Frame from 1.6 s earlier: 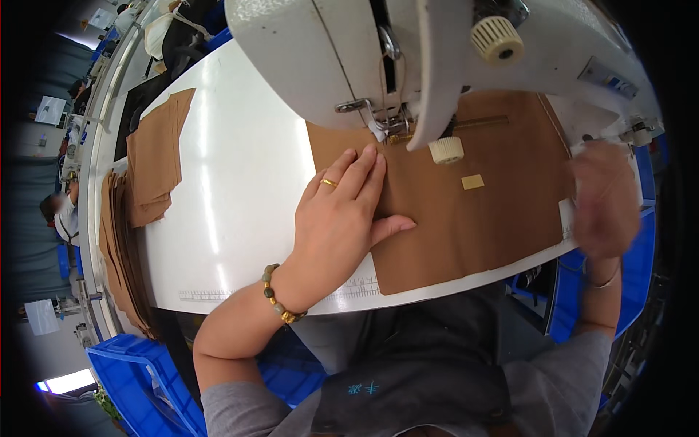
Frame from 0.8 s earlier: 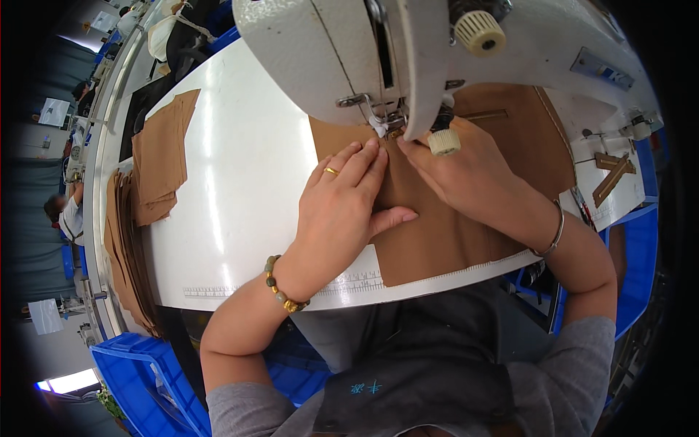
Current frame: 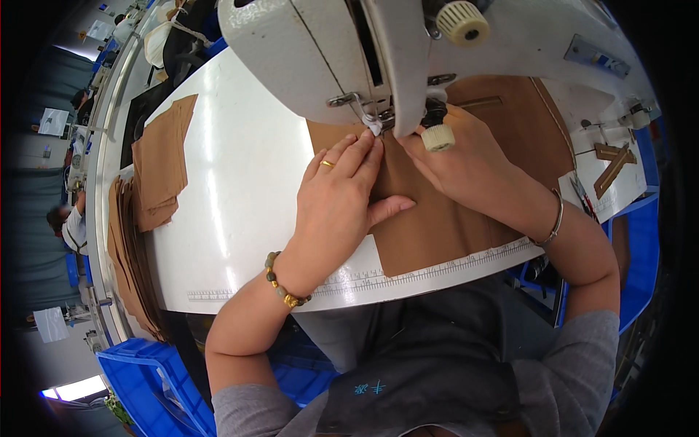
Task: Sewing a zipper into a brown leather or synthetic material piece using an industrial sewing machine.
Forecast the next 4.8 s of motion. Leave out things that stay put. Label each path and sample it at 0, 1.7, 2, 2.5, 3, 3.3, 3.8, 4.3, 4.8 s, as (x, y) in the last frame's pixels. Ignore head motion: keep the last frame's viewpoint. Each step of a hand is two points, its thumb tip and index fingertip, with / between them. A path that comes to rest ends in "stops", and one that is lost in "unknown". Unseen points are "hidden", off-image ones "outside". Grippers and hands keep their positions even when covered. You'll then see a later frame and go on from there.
brown panel with sewn zipper: (448, 191) (447, 168) (458, 153) (459, 149) (449, 147) (446, 165) (454, 261) (458, 259) (447, 249)
red and black thread snips: (582, 197) (582, 197) (582, 197) (582, 197) (590, 198) (594, 198) (472, 193) (414, 162) (568, 156)
left hand: (405, 205)/(374, 147) (403, 199)/(373, 141) (394, 193)/(382, 150) (393, 207)/(401, 167) (365, 202)/(395, 169) (363, 226)/(387, 194) (386, 318)/(407, 295) (391, 316)/(410, 298) (386, 307)/(402, 298)
right hand: (420, 156)/(423, 151) (430, 176)/(454, 159) (313, 245)/(348, 98) (296, 274)/(294, 210) (572, 191)/(580, 184) (593, 213)/(601, 214) (486, 199)/(481, 174) (444, 165)/(426, 145) (572, 164)/(573, 143)

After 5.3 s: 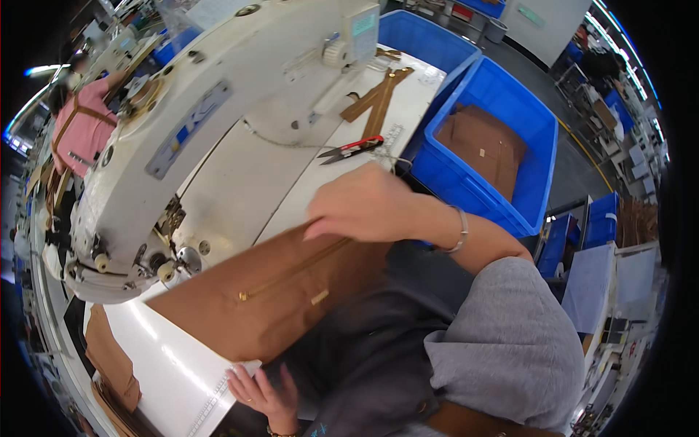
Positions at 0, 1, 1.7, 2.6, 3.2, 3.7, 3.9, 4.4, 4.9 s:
brown panel with sewn zipper: (282, 290) (459, 144) hidden hidden hidden hidden hidden hidden hidden
brown zipper with gold teeth: (379, 107) (379, 108) (389, 98) (263, 296) (272, 287) (277, 282) (279, 283) (278, 316) (291, 295)
small brown rectangular fabric piece: (109, 355) (109, 355) (109, 355) (109, 355) (104, 348) (107, 343) (116, 342) (226, 327) (241, 308)
left hand: (277, 368)/(253, 366) (266, 364)/(231, 358) (203, 316)/(184, 302) (202, 279)/(188, 262) (114, 351)/(116, 355) (104, 358)/(108, 360) (115, 366)/(121, 350) (247, 366)/(247, 358) (217, 311)/(213, 321)
right hand: (313, 239)/(321, 219) (405, 90)/(389, 80) (414, 61)/(405, 56) (274, 296)/(254, 287) (268, 282)/(247, 273) (269, 281)/(250, 272) (269, 279)/(248, 271) (256, 296)/(232, 301) (234, 285)/(212, 286)

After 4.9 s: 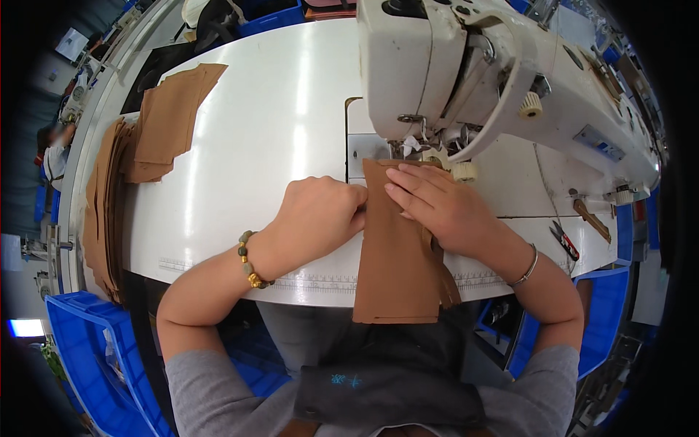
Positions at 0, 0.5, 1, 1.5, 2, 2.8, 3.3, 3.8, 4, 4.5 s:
brown zipper with gold teeth: (448, 284) (448, 284) (448, 284) (448, 284) hidden hidden (436, 256) (409, 238) stops
small brown rectangular fabric piece: (401, 243) (405, 244) (411, 248) (421, 235) (417, 226) (421, 228) (411, 224) (430, 249) stops
left hand: (359, 211)/(344, 213) (369, 222)/(384, 180) (379, 224)/(390, 178) (381, 207)/(393, 162) (369, 320)/(388, 301) (390, 269)/(397, 215) (393, 244)/(396, 185) (395, 249)/(391, 181) (389, 249)/(388, 185) (386, 248)/(387, 185)
right hand: (408, 214)/(391, 192) (415, 214)/(400, 193) (420, 204)/(405, 184) (422, 185)/(404, 165) (419, 308)/(399, 288) (418, 333)/(399, 306) (426, 248)/(425, 223) (414, 226)/(404, 207) (415, 219)/(405, 200) (413, 214)/(406, 192)

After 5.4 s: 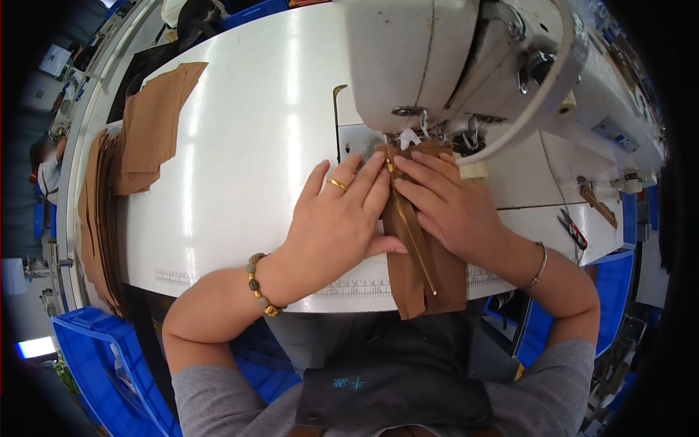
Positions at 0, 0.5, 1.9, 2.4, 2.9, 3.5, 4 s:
brown zipper with gold teeth: (408, 227) (409, 227) (405, 205) (406, 214) (408, 218) (405, 219) (418, 220)
small brown rectangular fabric piece: (437, 251) (437, 253) (437, 212) (437, 216) (437, 219) (433, 227) (438, 226)
left hand: (394, 246)/(381, 170) (399, 245)/(388, 172) (390, 259)/(408, 225) (385, 277)/(406, 242) (385, 286)/(408, 242) (405, 309)/(413, 277) (154, 236)/(136, 222)
right hand: (413, 215)/(400, 182) (415, 218)/(404, 184) (423, 300)/(411, 282) (412, 312)/(405, 306) (415, 332)/(412, 323) (402, 245)/(399, 179) (416, 261)/(405, 172)

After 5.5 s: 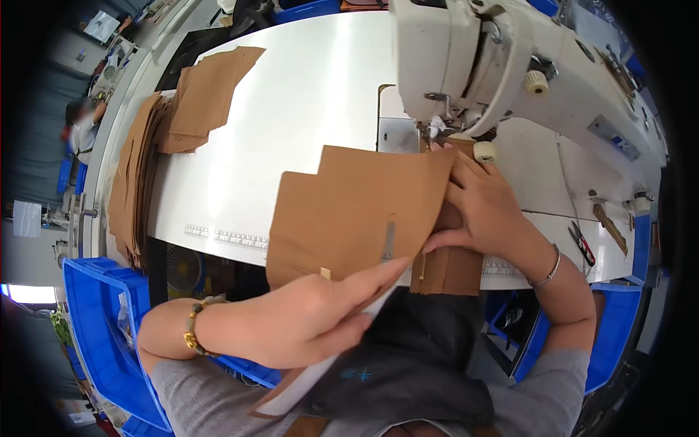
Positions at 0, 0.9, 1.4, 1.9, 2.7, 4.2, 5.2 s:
brown zipper with gold teeth: (423, 257) (423, 264) (426, 240) (425, 218) stops
small brown rectangular fabric piece: (450, 260) (476, 277) (476, 278) hidden hidden hidden (476, 266)
large brown panel with slot: (355, 246) (396, 266) (392, 260) (393, 218) (394, 219) (395, 215) (393, 211)
left hand: (363, 324)/(401, 253) (414, 206)/(426, 152) (410, 195)/(419, 153) (408, 141)/(406, 113) (405, 194)/(419, 155) (406, 180)/(419, 156) (414, 189)/(420, 155)
right hand: (428, 248)/(427, 165) (430, 232)/(430, 178) (446, 221)/(437, 185) (442, 225)/(424, 174) (444, 221)/(428, 175) (446, 223)/(430, 176) (434, 204)/(439, 157)

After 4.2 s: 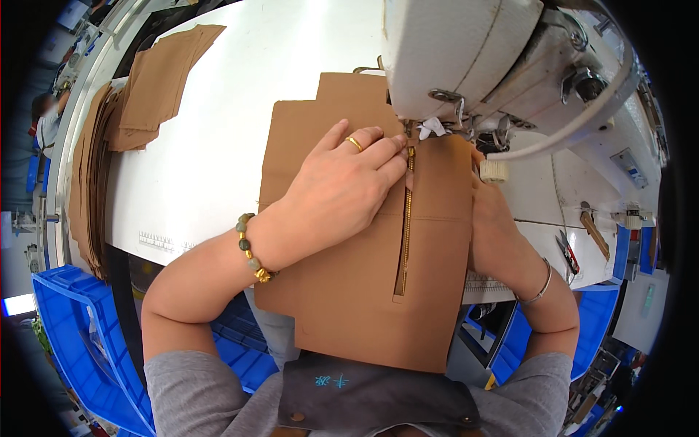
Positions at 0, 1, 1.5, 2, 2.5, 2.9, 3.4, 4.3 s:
small brown rectangular fabric piece: hidden (459, 280) (460, 279) (462, 277) (462, 277) (463, 278) (465, 255) (462, 276)
left hand: (382, 180)/(399, 153) (391, 192)/(400, 152) (394, 193)/(398, 150) (397, 189)/(402, 148) (396, 192)/(402, 145) (396, 193)/(402, 146) (397, 191)/(402, 143) (395, 203)/(408, 172)
right hand: (426, 230)/(411, 177) (414, 208)/(421, 154) (413, 208)/(419, 154) (415, 207)/(420, 151) (414, 207)/(421, 152) (416, 204)/(425, 153) (494, 129)/(487, 117) (418, 184)/(418, 155)

